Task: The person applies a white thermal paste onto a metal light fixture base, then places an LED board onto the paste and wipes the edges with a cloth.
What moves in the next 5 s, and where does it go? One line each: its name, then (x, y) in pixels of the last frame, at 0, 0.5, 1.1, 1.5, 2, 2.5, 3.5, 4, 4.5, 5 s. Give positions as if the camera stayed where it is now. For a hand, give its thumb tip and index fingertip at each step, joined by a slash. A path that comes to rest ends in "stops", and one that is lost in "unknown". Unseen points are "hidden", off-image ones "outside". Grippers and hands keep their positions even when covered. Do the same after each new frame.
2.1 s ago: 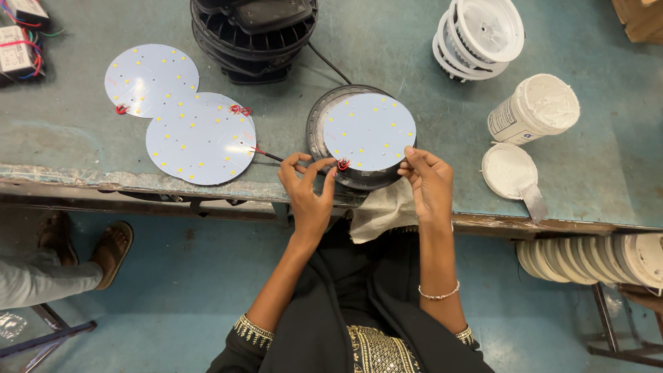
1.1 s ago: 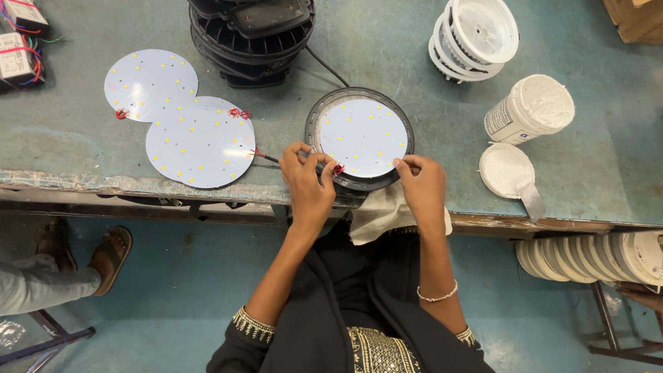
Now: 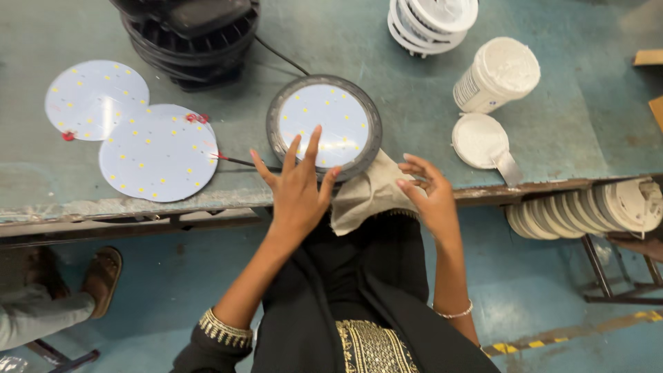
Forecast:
off-white wiping cloth: (369, 193) (365, 193) (395, 180) (427, 182) (394, 190) (403, 196) (361, 164) (276, 180) (236, 175) (245, 181)
flat metal paste scraper: (508, 168) (508, 168) (508, 168) (508, 168) (508, 168) (508, 168) (508, 168) (508, 168) (512, 167) (515, 133)
left hand: (340, 169)/(316, 129) (315, 198)/(330, 172) (355, 173)/(390, 149) (368, 170)/(412, 151) (322, 162)/(359, 112) (396, 240)/(406, 151) (352, 176)/(355, 162) (234, 167)/(265, 180) (219, 163)/(224, 157) (235, 168)/(242, 172)
right hand: (399, 183)/(407, 156) (387, 187)/(385, 178) (406, 193)/(408, 177) (449, 152)/(447, 163) (401, 194)/(407, 170) (401, 159)/(403, 154) (367, 200)/(362, 172) (427, 199)/(425, 178) (498, 174)/(515, 160) (530, 137)/(504, 138)

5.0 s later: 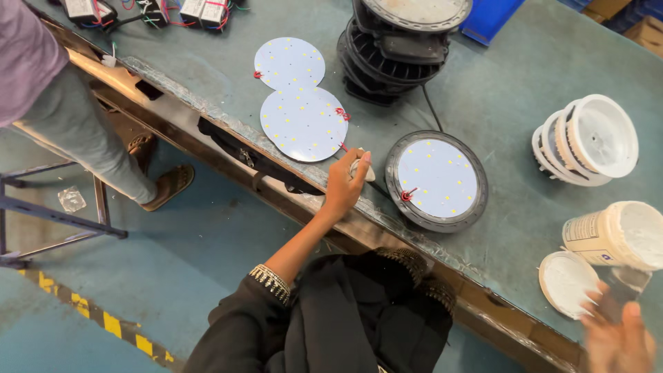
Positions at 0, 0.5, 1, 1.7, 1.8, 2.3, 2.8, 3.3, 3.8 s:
flat metal paste scraper: (622, 291) (491, 200) (503, 167) (490, 166) (488, 167) (488, 154) (464, 148) (463, 149) (488, 161)
left hand: (367, 155)/(366, 161) (377, 161)/(373, 149) (377, 165)/(373, 153) stops
right hand: (637, 304)/(604, 290) (516, 216)/(473, 200) (505, 179)/(515, 165) (494, 173)/(503, 161) (492, 174)/(501, 162) (494, 166)/(501, 154) (470, 153)/(475, 140) (468, 155)/(472, 142) (495, 167)/(500, 157)

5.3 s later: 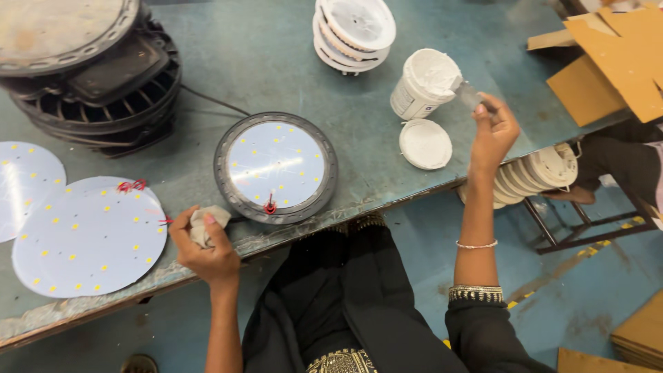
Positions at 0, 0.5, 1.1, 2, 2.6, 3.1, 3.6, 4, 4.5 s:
flat metal paste scraper: (468, 95) (434, 99) (427, 108) (330, 144) (329, 164) (323, 173) (318, 169) (376, 123) (447, 94)
right hand: (476, 104)/(479, 94) (445, 122)/(440, 106) (439, 131)/(431, 115) (340, 144)/(341, 122) (341, 164)/(339, 141) (334, 172)/(331, 151) (333, 170)/(329, 149) (390, 133)/(395, 119) (460, 111)/(464, 110)

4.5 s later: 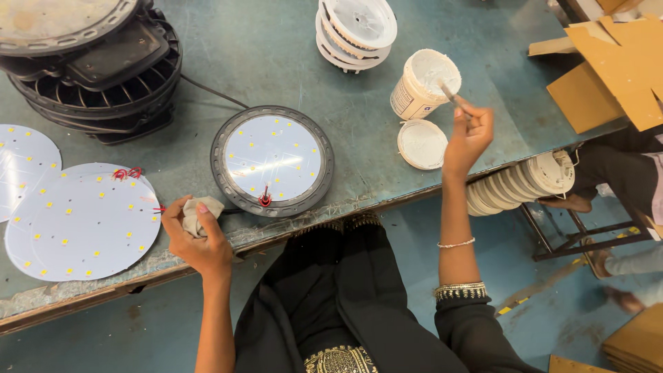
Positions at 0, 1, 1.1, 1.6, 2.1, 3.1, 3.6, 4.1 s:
off-white wiping cloth: (201, 216) (199, 214) (199, 213) (198, 211) (201, 210) (197, 212) (198, 213) (186, 191)
flat metal paste scraper: (448, 92) (436, 113) (446, 115) (452, 161) (413, 143) (411, 167) (402, 164) (392, 166)
left hand: (201, 205)/(187, 199) (198, 203)/(185, 198) (199, 202)/(184, 198) (197, 203)/(184, 196) (200, 203)/(188, 195) (194, 204)/(185, 208) (196, 205)/(187, 207) (179, 187)/(177, 193)
right hand: (460, 110)/(464, 109) (447, 130)/(447, 130) (457, 129)/(460, 129) (461, 165)/(469, 163) (424, 152)/(434, 141) (414, 175)/(424, 173) (396, 180)/(404, 178) (351, 186)/(350, 169)

